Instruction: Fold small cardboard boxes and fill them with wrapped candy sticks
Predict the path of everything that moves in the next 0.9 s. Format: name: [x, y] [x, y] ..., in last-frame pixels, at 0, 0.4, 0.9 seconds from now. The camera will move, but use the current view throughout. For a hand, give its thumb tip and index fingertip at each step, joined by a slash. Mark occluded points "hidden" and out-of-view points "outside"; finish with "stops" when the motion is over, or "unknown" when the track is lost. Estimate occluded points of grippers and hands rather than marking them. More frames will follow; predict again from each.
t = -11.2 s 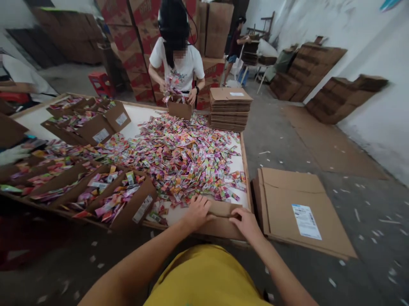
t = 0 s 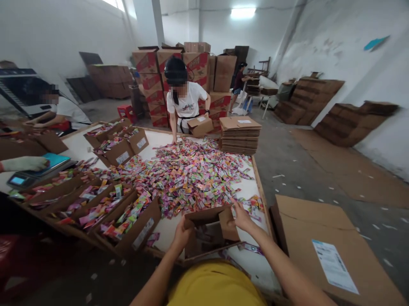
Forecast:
small brown cardboard box: [210, 231] [208, 244] [205, 233]
left hand: [192, 228]/[191, 218] [185, 235]/[187, 224] [195, 253]/[193, 224]
right hand: [225, 222]/[228, 200] [227, 253]/[223, 229] [221, 249]/[220, 228]

